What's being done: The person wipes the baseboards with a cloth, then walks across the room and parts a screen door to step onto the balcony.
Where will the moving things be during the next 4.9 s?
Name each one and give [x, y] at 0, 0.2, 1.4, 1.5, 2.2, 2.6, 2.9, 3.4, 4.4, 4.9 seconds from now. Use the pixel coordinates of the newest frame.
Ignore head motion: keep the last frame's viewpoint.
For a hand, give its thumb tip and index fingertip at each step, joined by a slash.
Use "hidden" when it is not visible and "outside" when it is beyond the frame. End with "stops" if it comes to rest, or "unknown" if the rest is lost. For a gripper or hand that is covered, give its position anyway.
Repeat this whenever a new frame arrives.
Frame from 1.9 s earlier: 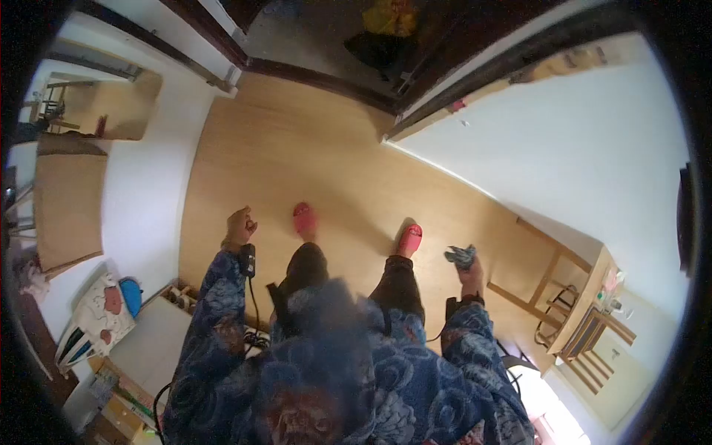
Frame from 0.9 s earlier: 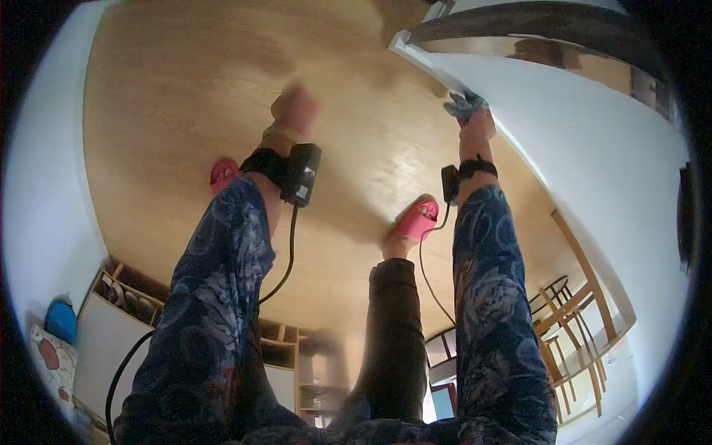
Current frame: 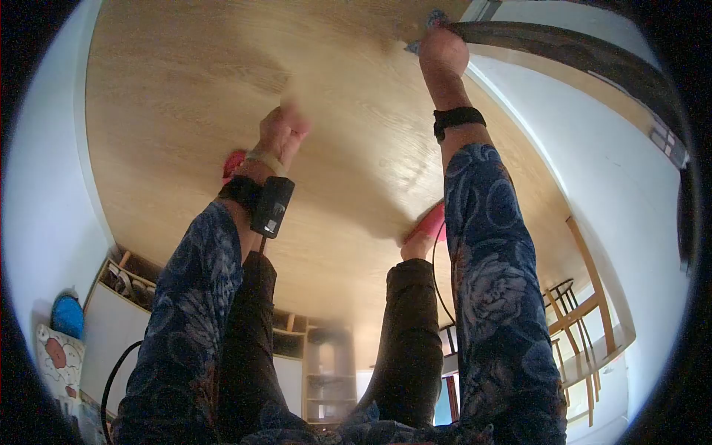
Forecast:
blue striped cleaning cloth: [429, 28] [437, 32] [429, 51] [429, 81] [438, 61] [495, 116] [534, 206] [446, 173] [401, 96] [444, 67]
left hand: [296, 100]/[290, 109] [302, 108]/[296, 117] [300, 118]/[298, 124] [298, 123]/[295, 130] [327, 141]/[323, 147] [348, 145]/[343, 152] [355, 154]/[352, 160] [330, 158]/[324, 167] [173, 250]/[175, 261] [219, 251]/[221, 261]
right hand: [429, 30]/[434, 31] [426, 43]/[437, 40] [430, 63]/[436, 63] [433, 80]/[437, 77] [451, 72]/[454, 58] [505, 128]/[508, 111] [529, 193]/[534, 188] [479, 175]/[462, 165] [464, 77]/[427, 37] [445, 71]/[447, 47]

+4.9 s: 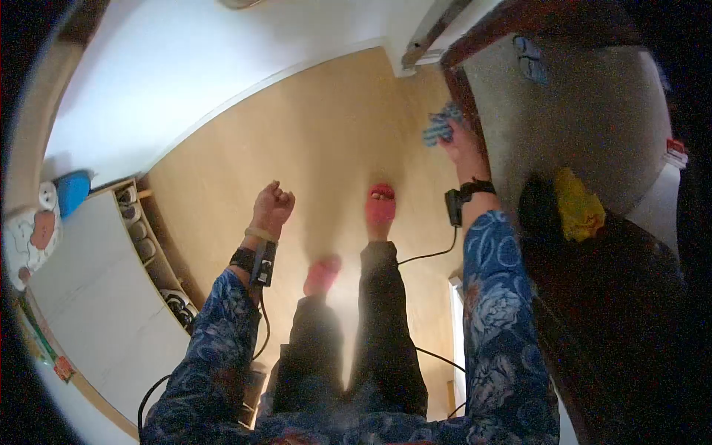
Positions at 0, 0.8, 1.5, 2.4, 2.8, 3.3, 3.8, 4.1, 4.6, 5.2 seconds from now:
blue striped cleaning cloth: [443, 125] [462, 134] [491, 151] [499, 161] [503, 142] [488, 151] [505, 150] [485, 155] [488, 160] [465, 160]
left hand: [276, 182]/[275, 188] [329, 165]/[329, 169] [369, 134]/[361, 144] [349, 139]/[344, 144] [338, 147]/[335, 152] [324, 158]/[318, 166] [322, 155]/[317, 162] [317, 153]/[313, 159] [326, 146]/[321, 152] [330, 148]/[326, 153]
right hand: [443, 126]/[446, 115] [466, 126]/[468, 119] [489, 147]/[491, 141] [505, 157]/[510, 152] [500, 148]/[505, 143] [486, 152]/[490, 147] [497, 153]/[500, 150] [484, 152]/[486, 144] [491, 152]/[490, 141] [475, 171]/[475, 159]

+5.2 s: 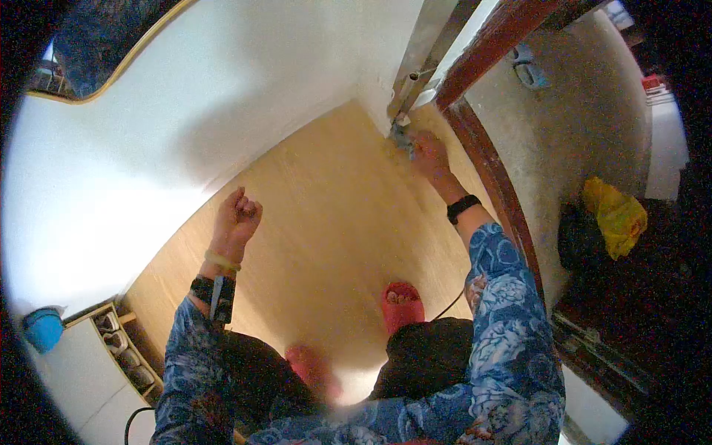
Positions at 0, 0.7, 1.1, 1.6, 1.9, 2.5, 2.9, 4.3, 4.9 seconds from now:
blue striped cleaning cloth: [402, 137] [403, 130] [346, 127] [352, 87] [359, 106] [428, 158] [407, 128] [346, 129] [340, 146]
left hand: [241, 190]/[238, 197] [239, 194]/[237, 201] [226, 205]/[224, 214] [205, 222]/[204, 231] [207, 215]/[206, 222] [230, 212]/[227, 220] [230, 208]/[227, 216] [229, 258]/[229, 264] [219, 259]/[220, 265]
right hand: [419, 143]/[412, 130] [390, 149]/[393, 145] [350, 132]/[352, 125] [356, 99]/[363, 88] [361, 122]/[366, 116] [440, 145]/[443, 136] [395, 146]/[397, 138] [330, 141]/[333, 136] [348, 151]/[356, 133]

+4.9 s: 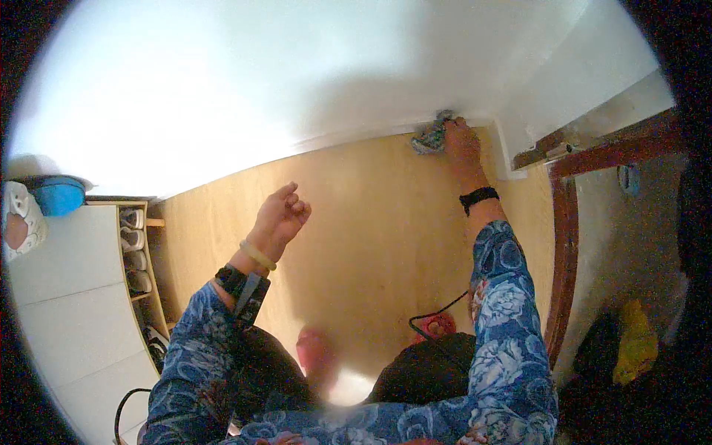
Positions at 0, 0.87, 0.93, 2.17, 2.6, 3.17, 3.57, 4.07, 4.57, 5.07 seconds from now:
blue striped cleaning cloth: [432, 135] [305, 163] [313, 165] [357, 189] [465, 139] [494, 144] [499, 147] [493, 147] [501, 155] [500, 178]
left hand: [296, 184]/[295, 188] [271, 195]/[266, 204] [273, 198]/[272, 204] [342, 174]/[358, 173] [321, 174]/[334, 172] [329, 193]/[340, 190] [323, 190]/[331, 189] [330, 189]/[339, 188] [319, 188]/[329, 188] [316, 182]/[329, 181]
right hand: [437, 141]/[447, 129] [309, 160]/[310, 160] [320, 152]/[314, 156] [365, 179]/[361, 173] [473, 126]/[479, 127] [489, 151]/[496, 144] [491, 155]/[498, 147] [490, 151]/[491, 148] [486, 154]/[492, 150] [488, 186]/[490, 186]

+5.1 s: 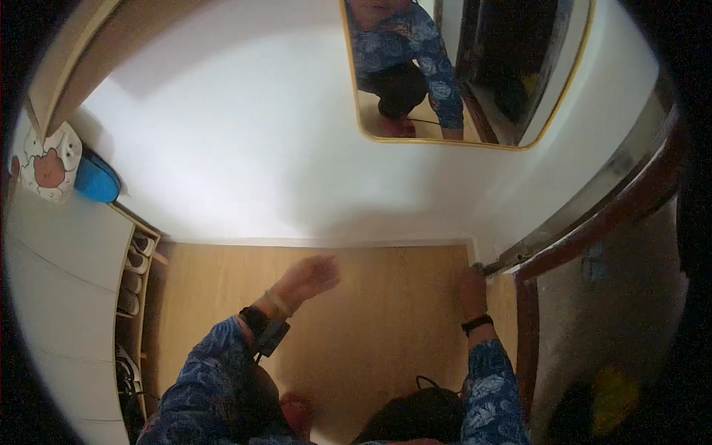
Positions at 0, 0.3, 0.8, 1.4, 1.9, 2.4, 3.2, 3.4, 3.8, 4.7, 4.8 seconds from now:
blue striped cleaning cloth: [477, 269] [478, 287] [449, 310] [371, 272] [303, 268] [263, 293] [195, 268] [183, 264] [168, 247] [165, 228] [166, 228]
left hand: [324, 257]/[334, 258] [316, 257]/[326, 256] [326, 254]/[337, 254] [289, 244]/[296, 251] [265, 272]/[271, 278] [242, 341]/[240, 343] [164, 331]/[160, 333] [155, 321]/[154, 323] [154, 302]/[154, 303] [161, 300]/[161, 304] [161, 300]/[161, 304]
right hand: [467, 277]/[468, 277] [464, 297]/[468, 297] [448, 298]/[447, 288] [364, 272]/[362, 266] [290, 259]/[299, 266] [259, 285]/[258, 287] [191, 261]/[193, 263] [178, 258]/[181, 259] [170, 244]/[167, 241] [168, 231]/[170, 229] [168, 231]/[171, 228]

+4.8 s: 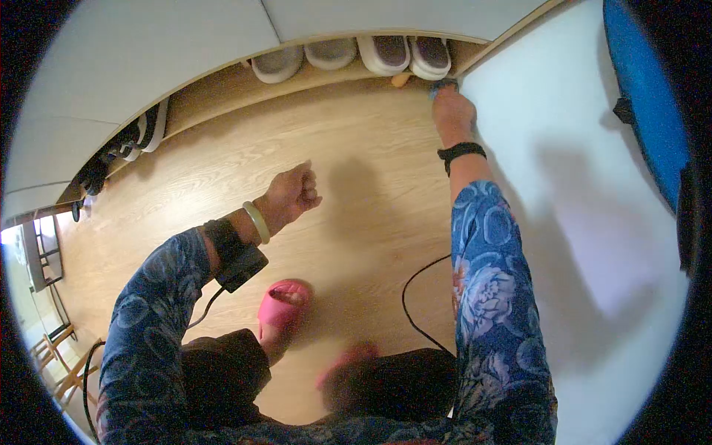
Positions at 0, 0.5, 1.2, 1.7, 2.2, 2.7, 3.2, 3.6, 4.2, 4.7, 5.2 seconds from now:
blue striped cleaning cloth: [444, 87] [459, 165] [470, 243] [457, 255] [433, 335] [424, 380] [429, 391] [426, 372] [398, 306] [423, 379] [429, 328]
left hand: [310, 164]/[305, 177] [318, 160]/[313, 174] [313, 166]/[309, 179] [329, 177]/[323, 189] [341, 187]/[334, 198] [351, 187]/[344, 198] [388, 194]/[375, 206] [388, 242]/[371, 261] [401, 290]/[386, 301] [385, 209]/[377, 218] [379, 202]/[372, 211]
right hand: [443, 98]/[447, 97] [467, 178]/[472, 166] [474, 251]/[476, 243] [457, 277]/[464, 261] [434, 350]/[443, 337] [421, 383]/[433, 377] [441, 399]/[444, 392] [442, 379]/[440, 375] [418, 309]/[412, 304] [434, 381]/[437, 381] [417, 324]/[424, 321]

